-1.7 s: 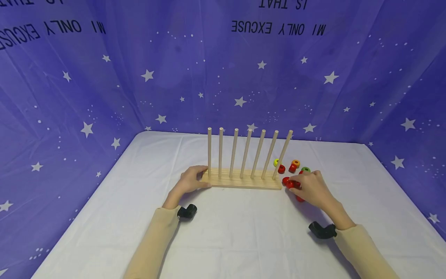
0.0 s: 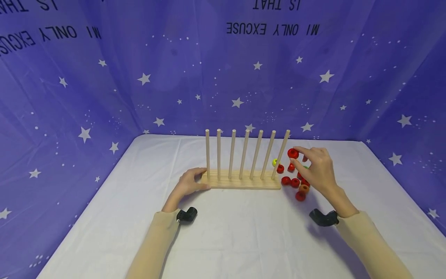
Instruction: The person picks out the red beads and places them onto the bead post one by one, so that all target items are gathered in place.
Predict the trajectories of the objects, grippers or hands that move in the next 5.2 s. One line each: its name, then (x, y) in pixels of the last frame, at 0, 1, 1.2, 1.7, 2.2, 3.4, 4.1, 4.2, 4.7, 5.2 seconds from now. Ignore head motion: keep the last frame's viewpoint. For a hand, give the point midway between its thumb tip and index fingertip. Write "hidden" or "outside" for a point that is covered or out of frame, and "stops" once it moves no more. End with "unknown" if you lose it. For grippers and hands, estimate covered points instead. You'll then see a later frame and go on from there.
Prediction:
red wooden bead: (293, 153) (294, 136) (293, 133) (291, 130) (288, 130) (285, 139) (283, 145) (283, 145) (281, 151) (279, 159)
right hand: (293, 156) (293, 136) (292, 133) (290, 131) (287, 131) (285, 140) (284, 145) (284, 146) (282, 151) (280, 160)

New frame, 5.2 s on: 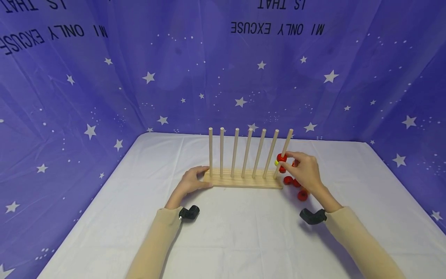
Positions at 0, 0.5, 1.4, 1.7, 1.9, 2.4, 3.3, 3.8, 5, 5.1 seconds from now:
red wooden bead: (282, 158) (279, 166) (277, 172) (276, 174) stops
right hand: (282, 159) (279, 167) (276, 174) (275, 176) (275, 177) (276, 178) (280, 178) (288, 175) (288, 181) (288, 181)

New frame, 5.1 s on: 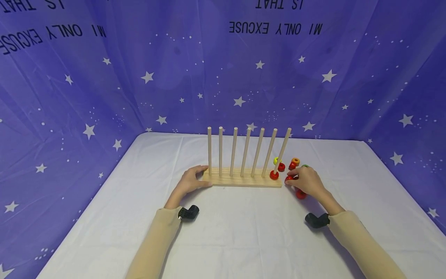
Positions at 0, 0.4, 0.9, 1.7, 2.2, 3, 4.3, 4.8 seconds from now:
red wooden bead: (289, 179) (289, 179) (290, 176) (290, 169) (290, 163) (291, 157) (293, 140) (293, 132)
right hand: (287, 180) (287, 179) (288, 177) (289, 169) (288, 164) (289, 157) (293, 140) (292, 132)

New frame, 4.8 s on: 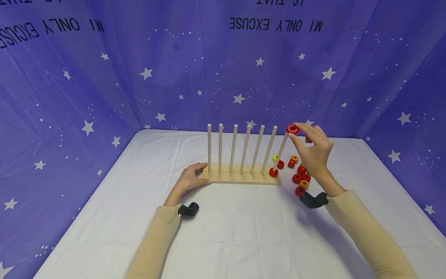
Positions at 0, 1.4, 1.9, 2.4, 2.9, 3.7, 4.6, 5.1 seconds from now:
red wooden bead: (293, 129) (289, 127) (287, 132) (285, 137) (284, 142) (280, 152) (277, 160) (275, 166)
right hand: (292, 129) (289, 126) (287, 130) (285, 136) (284, 140) (282, 151) (276, 161) (274, 166)

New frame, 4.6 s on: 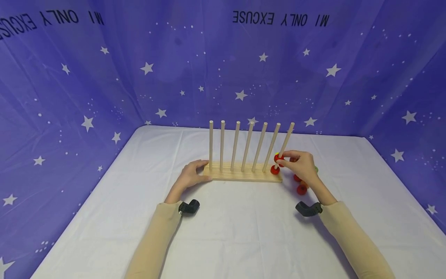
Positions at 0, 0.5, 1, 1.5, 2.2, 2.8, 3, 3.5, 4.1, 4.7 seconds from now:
right hand: (278, 159) (276, 164) (276, 166) (276, 168) (283, 163) (293, 158) (294, 157) (294, 159) (294, 163) (294, 165)

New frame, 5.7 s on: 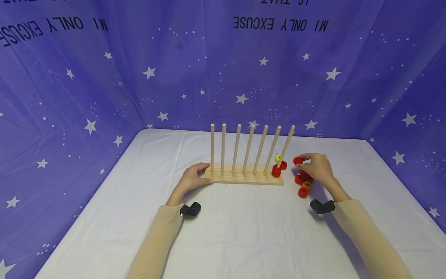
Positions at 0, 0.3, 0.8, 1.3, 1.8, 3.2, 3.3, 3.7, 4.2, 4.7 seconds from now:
red wooden bead: (298, 160) (297, 159) (299, 153) (302, 143) (305, 137) (298, 125) (297, 125) (295, 124) (292, 130) (292, 132)
right hand: (299, 162) (298, 160) (300, 154) (301, 143) (305, 136) (298, 125) (297, 124) (295, 124) (293, 129) (293, 133)

